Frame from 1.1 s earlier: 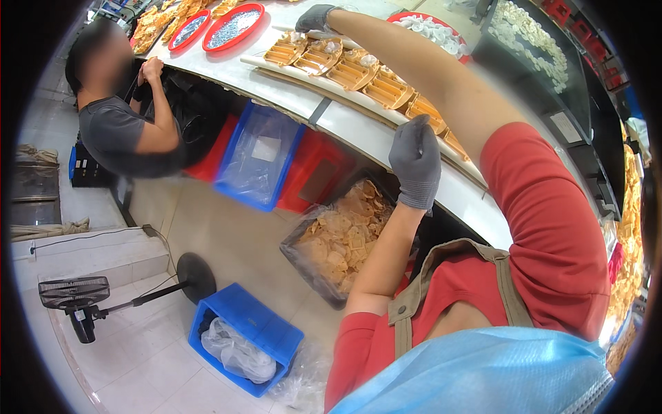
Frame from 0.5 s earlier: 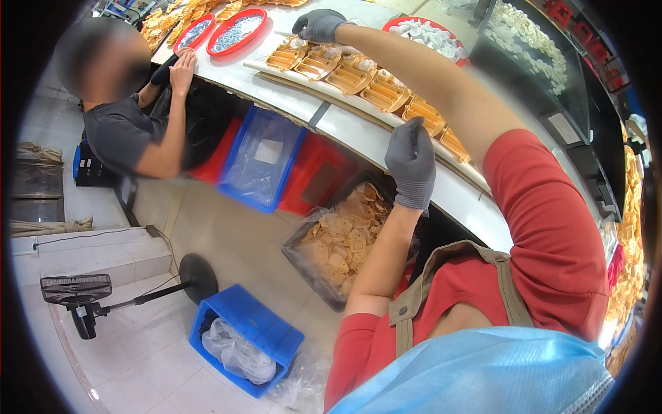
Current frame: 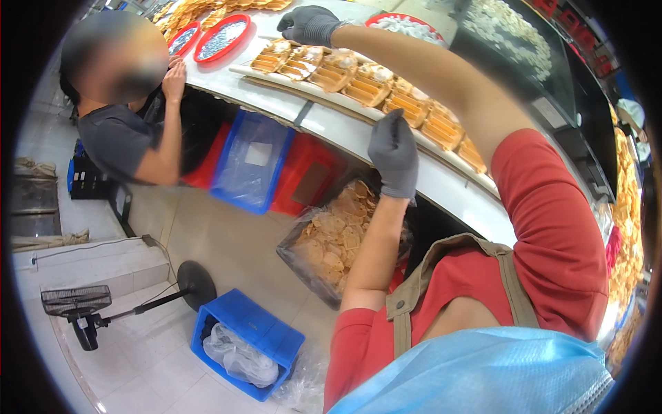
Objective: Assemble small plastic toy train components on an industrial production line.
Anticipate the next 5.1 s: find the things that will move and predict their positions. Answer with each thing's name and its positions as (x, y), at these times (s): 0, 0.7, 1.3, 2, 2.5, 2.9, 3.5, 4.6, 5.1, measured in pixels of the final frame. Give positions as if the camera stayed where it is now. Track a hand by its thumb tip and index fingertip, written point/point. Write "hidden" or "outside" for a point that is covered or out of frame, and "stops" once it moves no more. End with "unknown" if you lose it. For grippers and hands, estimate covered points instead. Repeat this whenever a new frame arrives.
left hand: (399, 120)/(401, 112) (351, 121)/(347, 108) (466, 146)/(465, 131) (426, 129)/(427, 113) (461, 165)/(472, 157) (453, 170)/(459, 161) (440, 157)/(439, 147) (566, 135)/(558, 139) (580, 95)/(579, 105)
right hand: (284, 33)/(285, 28) (609, 187)/(608, 178) (600, 131)/(594, 127) (478, 40)/(480, 44) (415, 97)/(415, 98) (446, 49)/(446, 49) (558, 116)/(561, 108) (571, 141)/(564, 131) (589, 126)/(584, 116)

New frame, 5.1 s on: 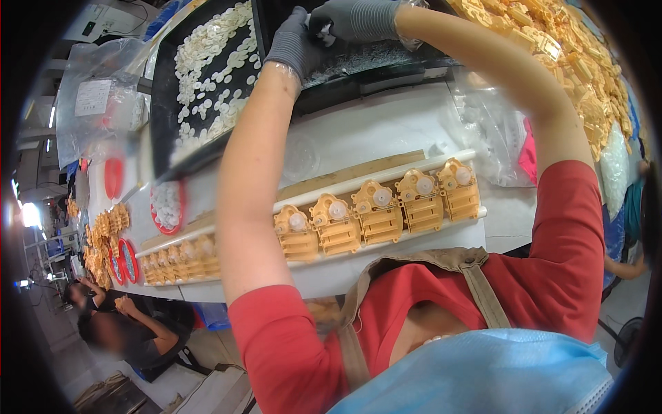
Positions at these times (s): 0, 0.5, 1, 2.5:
handful of small white plastic gears: (324, 33) (305, 36) (246, 169) (256, 191)
left hand: (303, 8)/(322, 13) (276, 22)/(294, 13) (220, 159)/(234, 156) (224, 179)/(248, 169)
right hand: (329, 35)/(319, 29) (322, 6)/outside (334, 65)/(319, 66) (356, 16)/(357, 13)

